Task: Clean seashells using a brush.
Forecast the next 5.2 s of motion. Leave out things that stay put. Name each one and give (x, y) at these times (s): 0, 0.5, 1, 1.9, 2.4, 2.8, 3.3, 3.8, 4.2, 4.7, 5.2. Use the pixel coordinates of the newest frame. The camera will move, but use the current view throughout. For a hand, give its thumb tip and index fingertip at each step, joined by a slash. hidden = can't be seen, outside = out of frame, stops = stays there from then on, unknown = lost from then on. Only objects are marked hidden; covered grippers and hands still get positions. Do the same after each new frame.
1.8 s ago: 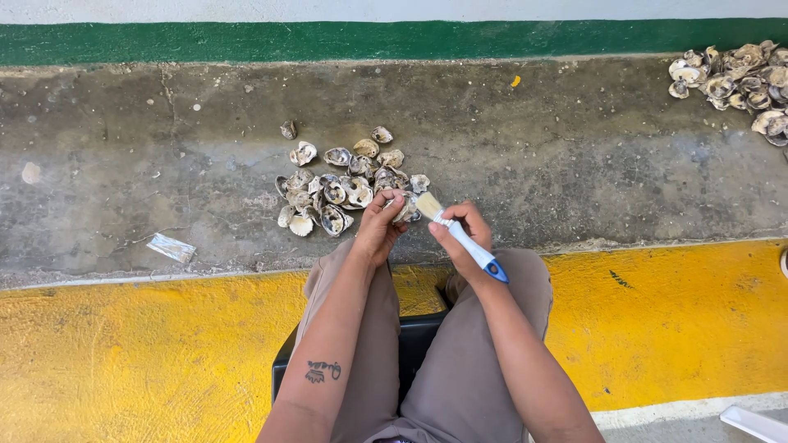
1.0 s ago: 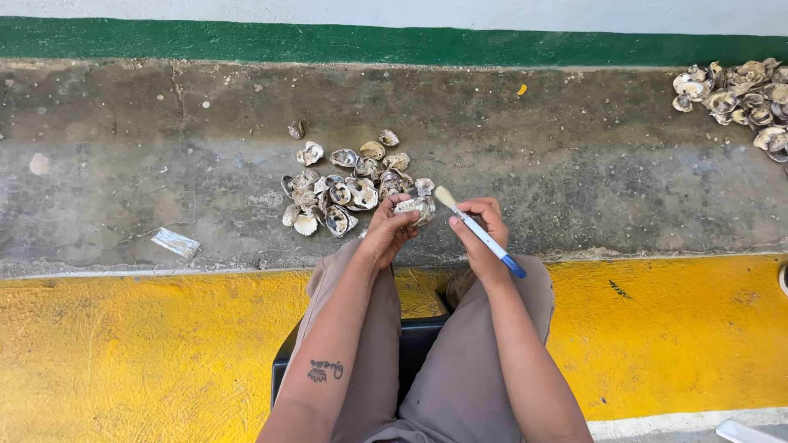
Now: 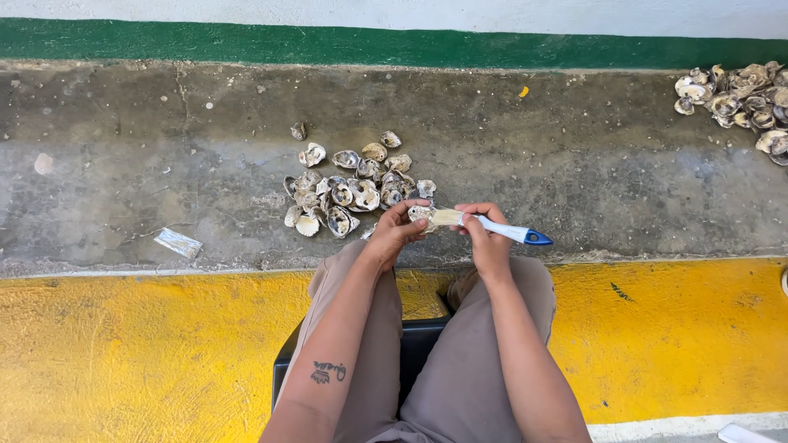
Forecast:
white and blue paintbrush: (490, 226) (491, 227) (496, 226) (488, 225) (489, 225) (471, 239) (473, 236) (476, 231) (473, 230) (468, 229) (465, 232)
left hand: (427, 222)/(429, 204) (424, 222)/(422, 206) (424, 223)/(421, 207) (424, 223)/(416, 207) (419, 221)/(415, 197) (407, 205)/(406, 203) (405, 202)/(405, 199) (406, 201)/(407, 199) stops
right hand: (468, 214)/(465, 212) (465, 216)/(460, 212) (474, 211)/(470, 207) (468, 207)/(468, 202) (469, 206)/(470, 199) (443, 227)/(442, 222) (446, 223)/(444, 219) (451, 217)/(448, 212) (450, 213)/(453, 203) (444, 215)/(449, 206) (440, 219)/(443, 209)

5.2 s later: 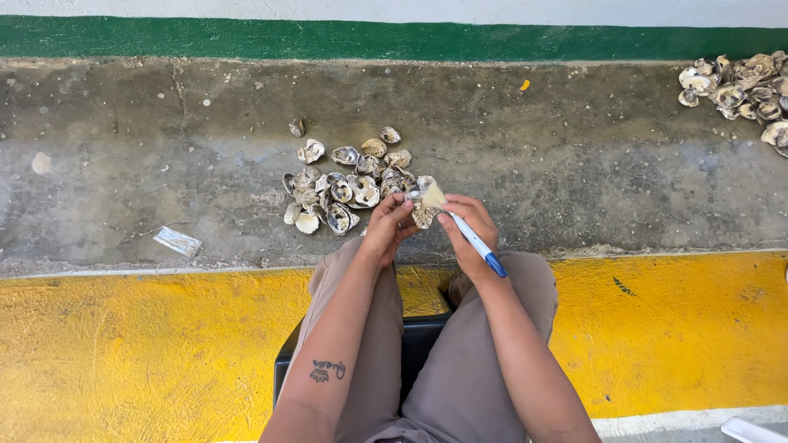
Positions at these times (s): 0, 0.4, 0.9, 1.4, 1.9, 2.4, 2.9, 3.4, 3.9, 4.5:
white and blue paintbrush: (465, 230) (458, 232) (465, 232) (479, 229) (487, 223) (491, 222) (493, 218) (500, 217) (497, 217) (482, 223)
left hand: (410, 202)/(412, 201) (404, 199)/(404, 195) (395, 197)/(405, 189) (403, 200)/(414, 193) (409, 205)/(422, 198) (411, 202)/(417, 200) (424, 223)/(431, 199) (423, 232)/(432, 199) (426, 233)/(425, 198) (417, 223)/(418, 208)
right hand: (440, 217)/(443, 206) (435, 223)/(436, 216) (435, 224)/(436, 218) (453, 218)/(449, 215) (462, 212)/(459, 213) (467, 208)/(462, 210) (471, 201)/(467, 203) (482, 199)/(477, 199) (479, 199)/(475, 198) (460, 211)/(456, 212)

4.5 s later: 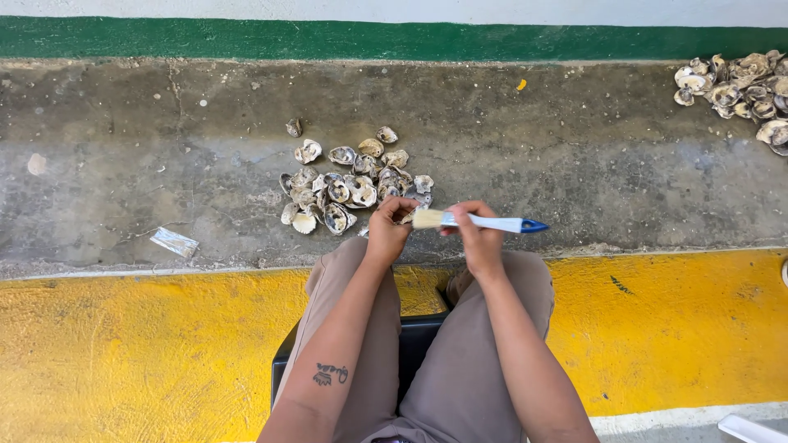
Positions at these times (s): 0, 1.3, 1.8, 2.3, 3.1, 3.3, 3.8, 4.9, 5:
white and blue paintbrush: (480, 221) (456, 233) (455, 238) (457, 237) (470, 223) (462, 231) (459, 233) (462, 220) (470, 218)
left hand: (415, 223)/(417, 207) (414, 221)/(412, 203) (417, 222)/(415, 202) (413, 218)/(409, 198) (412, 221)/(408, 199) (409, 219)/(406, 196) (403, 220)/(401, 196) (409, 218)/(409, 198) (409, 218)/(409, 198)
right hand: (458, 210)/(454, 212) (433, 228)/(435, 219) (434, 231)/(429, 226) (434, 231)/(433, 226) (451, 217)/(454, 209) (442, 230)/(443, 224) (442, 225)/(442, 222) (441, 215)/(438, 211) (450, 209)/(451, 203)

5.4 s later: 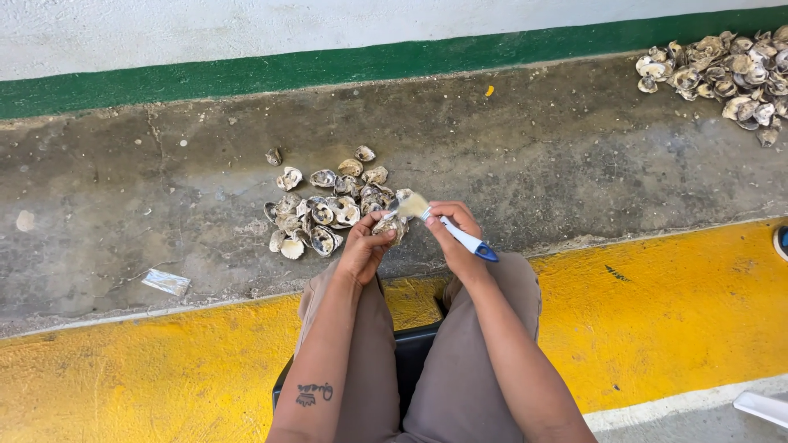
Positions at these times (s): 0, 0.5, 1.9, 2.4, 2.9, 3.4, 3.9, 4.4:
white and blue paintbrush: (448, 228) (451, 226) (433, 250) (431, 250) (434, 245) (433, 245) (431, 247) (433, 252)
left hand: (394, 232)/(391, 212) (397, 235)/(391, 212) (376, 217)/(378, 212) (378, 216)/(382, 212) (373, 215)/(373, 212) stops
right hand: (429, 221)/(427, 217) (429, 218)/(431, 212) (412, 243)/(412, 238) stops

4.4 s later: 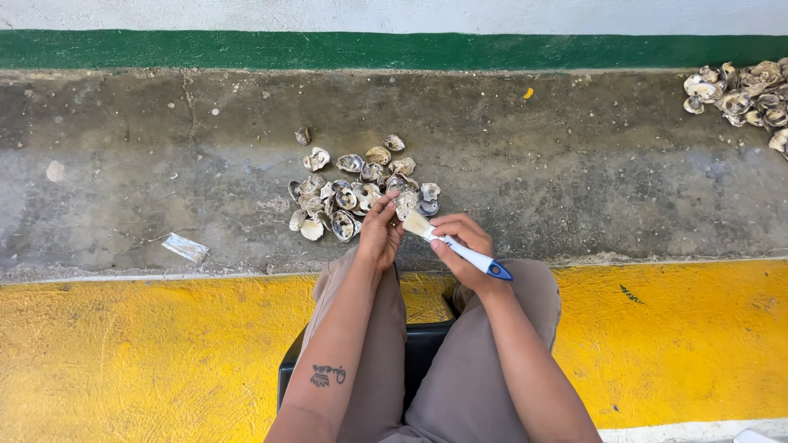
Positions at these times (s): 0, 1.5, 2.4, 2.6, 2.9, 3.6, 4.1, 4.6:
left hand: (391, 202)/(397, 193) (397, 199)/(418, 207) (400, 212)/(404, 194) (403, 213)/(406, 193) (408, 214)/(409, 195) (411, 219)/(409, 195) (409, 220)/(416, 193) (410, 224)/(415, 191)
right hand: (435, 239)/(436, 234) (423, 240)/(428, 229) (440, 234)/(435, 218) (430, 244)/(423, 229) (444, 228)/(444, 215) (432, 231)/(435, 222) (426, 237)/(429, 227) (426, 245)/(428, 235)

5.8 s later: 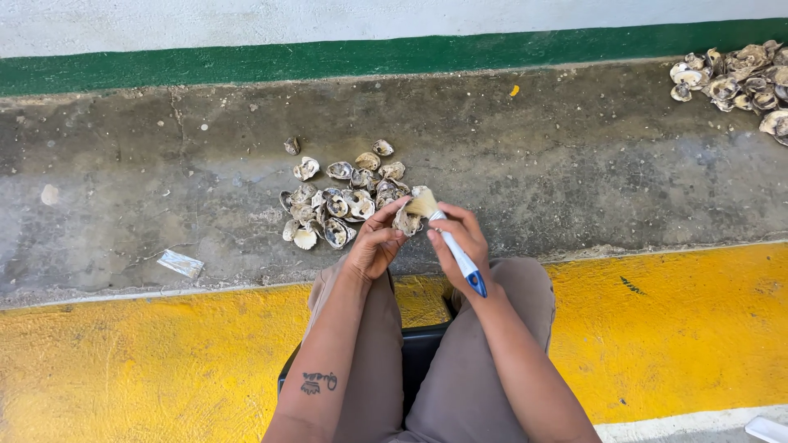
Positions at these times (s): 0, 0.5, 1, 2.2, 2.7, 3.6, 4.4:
white and blue paintbrush: (449, 242) (442, 247) (445, 255) (454, 238) (435, 251) (437, 253) (467, 239)
oyster shell: (410, 217) (408, 217) (398, 211) (402, 217) (407, 217) (402, 219) (366, 226)
left hand: (400, 235)/(407, 199) (397, 235)/(405, 199) (388, 218)/(397, 193) (392, 224)/(400, 197) (396, 226)/(400, 198) (394, 228)/(398, 200) (377, 241)/(367, 215)
right hand: (427, 236)/(429, 226) (422, 239)/(422, 232) (421, 250)/(423, 238) (433, 230)/(436, 217) (427, 250)/(416, 236) (419, 244)/(418, 235) (444, 238)/(447, 226)

